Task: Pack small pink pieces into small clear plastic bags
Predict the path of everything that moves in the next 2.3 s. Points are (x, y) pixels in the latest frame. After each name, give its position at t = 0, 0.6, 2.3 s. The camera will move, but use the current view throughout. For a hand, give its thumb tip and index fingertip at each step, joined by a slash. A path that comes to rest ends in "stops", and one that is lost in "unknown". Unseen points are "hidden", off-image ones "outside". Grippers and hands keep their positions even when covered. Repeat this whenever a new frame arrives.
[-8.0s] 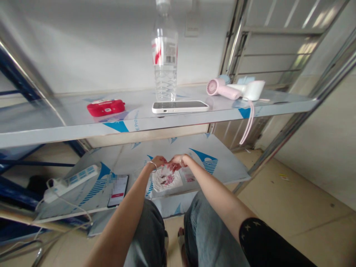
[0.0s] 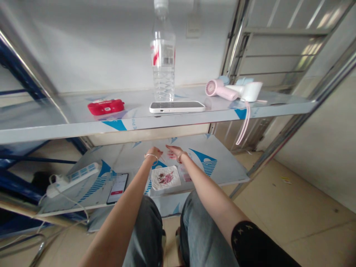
right hand: (166, 146)/(166, 147) (169, 146)/(168, 149) (163, 159)/(165, 158)

